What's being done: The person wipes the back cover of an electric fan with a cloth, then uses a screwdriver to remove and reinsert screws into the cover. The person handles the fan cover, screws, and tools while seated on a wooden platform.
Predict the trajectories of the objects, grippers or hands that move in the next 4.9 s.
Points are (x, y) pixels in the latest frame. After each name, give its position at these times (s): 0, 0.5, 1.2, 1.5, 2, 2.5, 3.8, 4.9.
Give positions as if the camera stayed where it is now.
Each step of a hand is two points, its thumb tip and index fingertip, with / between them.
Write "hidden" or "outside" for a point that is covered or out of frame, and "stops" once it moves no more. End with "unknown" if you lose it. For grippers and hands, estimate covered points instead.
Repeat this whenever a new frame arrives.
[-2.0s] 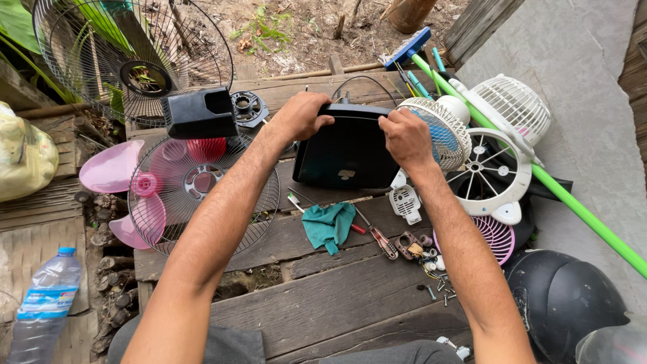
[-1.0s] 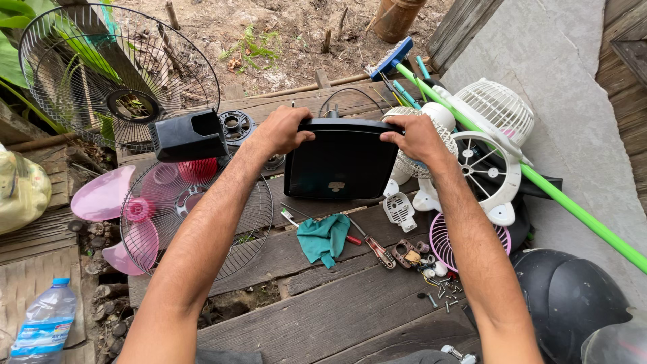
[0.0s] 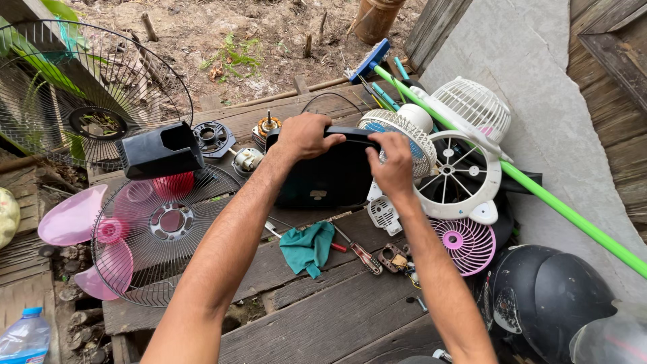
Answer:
screwdriver with red and white striped handle: (361, 253) (361, 253) (361, 253) (361, 253) (361, 253) (361, 253) (408, 179) (371, 191)
left hand: (345, 140)/(326, 134) (348, 141)/(333, 135) (348, 141)/(331, 131) (350, 142)/(332, 133) (365, 153)/(348, 141) (363, 150)/(352, 129) stops
right hand: (369, 149)/(373, 135) (369, 149)/(370, 144) (367, 148)/(368, 129) (370, 151)/(368, 132) (371, 155)/(368, 134) (357, 189)/(362, 184) (397, 184)/(411, 174) (362, 199)/(374, 195)

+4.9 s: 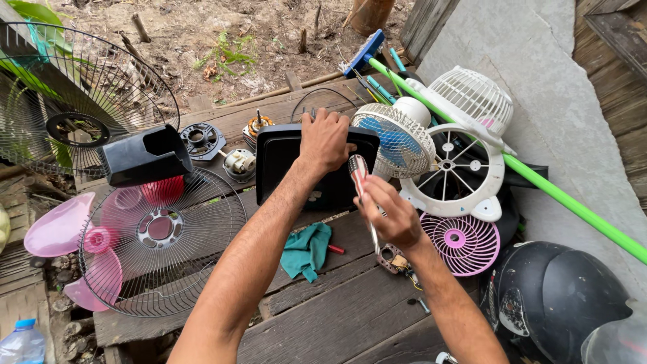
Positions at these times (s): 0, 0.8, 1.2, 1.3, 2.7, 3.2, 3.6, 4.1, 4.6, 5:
screwdriver with red and white striped handle: (364, 192) (434, 157) (417, 170) (410, 176) (311, 181) (305, 180) (284, 185) (243, 194) (259, 188) (267, 210)
left hand: (353, 148)/(341, 127) (351, 148)/(343, 127) (352, 147)/(346, 128) (352, 148)/(346, 128) (306, 144)/(293, 128) (299, 149)/(293, 127) (271, 156)/(265, 137) (269, 152)/(264, 140) (275, 159)/(266, 143) (269, 187)/(263, 156)
right hand: (356, 201)/(367, 196) (437, 161)/(449, 158) (416, 174)/(431, 170) (400, 178)/(416, 175) (319, 189)/(315, 185) (316, 187)/(312, 183) (299, 192)/(294, 188) (264, 201)/(259, 199) (279, 200)/(270, 194) (285, 218)/(275, 215)

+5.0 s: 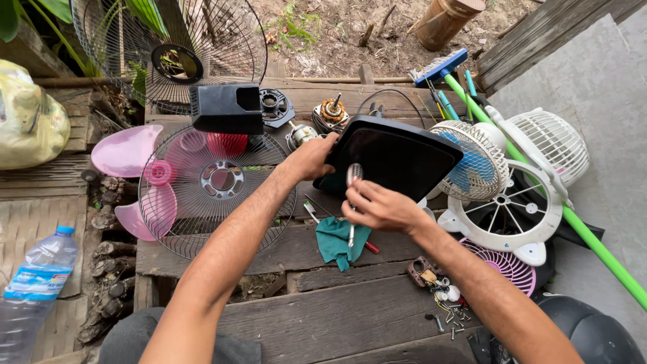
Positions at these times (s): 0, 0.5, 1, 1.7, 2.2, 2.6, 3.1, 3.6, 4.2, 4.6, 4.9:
black plastic fan base with cover: (389, 162) (389, 166) (393, 166) (393, 171) (401, 170) (399, 169) stops
screwdriver with red and white striped handle: (353, 195) (336, 210) (361, 204) (429, 233) (450, 185) (449, 176) (447, 168) (447, 164) (444, 167) stops
left hand: (334, 170)/(337, 139) (330, 174)/(328, 153) (377, 157)/(387, 110) (391, 159)/(393, 154) (393, 173)/(396, 159) (388, 170)/(391, 156) (388, 169)/(393, 154) (391, 163)/(393, 151) (391, 164)/(397, 151) (386, 161)/(395, 112) (369, 148)/(373, 113)
right hand: (357, 206)/(350, 201) (342, 223)/(331, 218) (367, 222)/(357, 215) (423, 232)/(428, 227) (440, 188)/(448, 178) (447, 182)/(452, 175) (446, 177)/(450, 171) (448, 177)/(452, 173) (446, 176)/(450, 173) (447, 178)/(452, 170) (444, 176)/(456, 162)

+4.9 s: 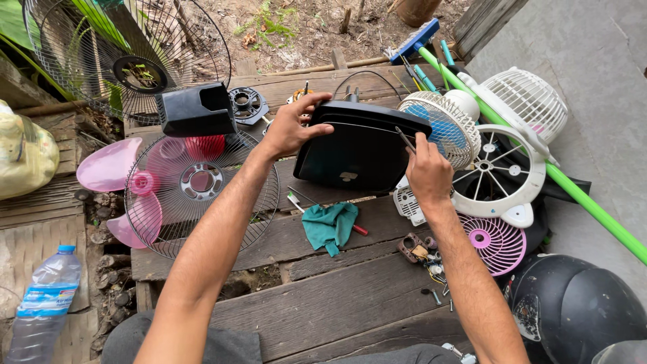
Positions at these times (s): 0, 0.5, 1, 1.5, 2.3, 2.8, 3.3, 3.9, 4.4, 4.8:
screwdriver with red and white striped handle: (408, 143) (411, 147) (435, 151) (426, 158) (404, 182) (401, 183) (300, 212) (302, 215) (314, 206) (309, 207)
left hand: (330, 131)/(329, 97) (323, 127)/(319, 105) (320, 127)/(317, 102) (319, 153)/(311, 122) (307, 178)/(302, 160) stops
right hand: (412, 150)/(420, 134) (411, 147)/(423, 130) (413, 148)/(427, 138) (408, 149)/(421, 144) (386, 176)/(406, 171) (391, 178)/(403, 181) (304, 231)/(296, 227) (304, 233)/(300, 228) (313, 229)/(309, 225) (311, 227)/(308, 222)

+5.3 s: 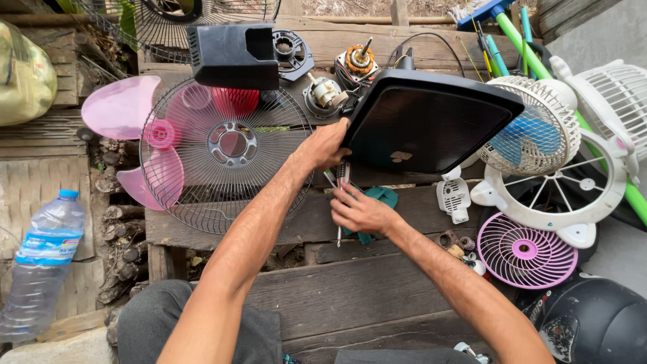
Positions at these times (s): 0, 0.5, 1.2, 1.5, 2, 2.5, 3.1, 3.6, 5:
black plastic fan base with cover: (428, 122) (429, 122) (442, 129) (429, 129) (434, 127) (439, 129) (438, 131) (446, 132) (452, 140)
screwdriver with red and white striped handle: (342, 190) (347, 189) (419, 177) (438, 169) (467, 175) (452, 178) (452, 175) (444, 201) (407, 199)
teal cloth: (379, 202) (379, 202) (379, 202) (379, 202) (379, 202) (379, 202) (379, 202) (379, 202) (397, 205)
left hand: (348, 152)/(343, 130) (349, 149)/(343, 128) (415, 130)/(430, 65) (443, 103)/(487, 66) (430, 108)/(478, 76) (435, 110)/(486, 79) (432, 113)/(483, 79) (442, 138)/(507, 82) (385, 190)/(384, 193)
right hand: (340, 214)/(338, 208) (345, 214)/(343, 208) (424, 195)/(415, 190) (436, 188)/(438, 181) (470, 191)/(471, 185) (459, 195)/(456, 189) (460, 192)/(459, 187) (465, 210)/(465, 199) (383, 226)/(387, 211)

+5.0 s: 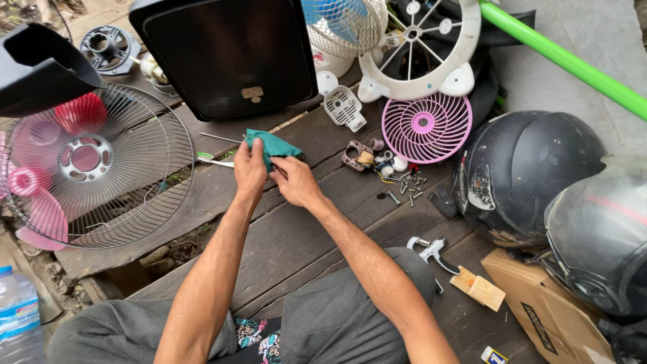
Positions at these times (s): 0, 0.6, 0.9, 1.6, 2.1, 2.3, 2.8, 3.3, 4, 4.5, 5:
teal cloth: (271, 148) (268, 139) (281, 148) (286, 158) (286, 158) (286, 158) (286, 158) (286, 158) (286, 158) (286, 158) hidden
small metal screw: hidden hidden hidden hidden hidden hidden (419, 174) (425, 162) (244, 237) (93, 280) outside
left hand: (257, 140)/(264, 143) (271, 140)/(263, 137) (290, 169)/(285, 152) (359, 177)/(355, 165) (409, 187)/(405, 177) (411, 188)/(407, 180) (414, 181)/(413, 171) (420, 171)/(422, 158) (233, 264)/(228, 249) (88, 287)/(97, 263) outside/(6, 254)
right hand: (272, 174)/(271, 159) (309, 157)/(310, 141) (314, 158)/(314, 145) (378, 172)/(378, 168) (425, 185)/(428, 179) (422, 184)/(425, 179) (424, 178)/(427, 175) (430, 169)/(424, 162) (267, 235)/(265, 219) (92, 294)/(99, 274) outside

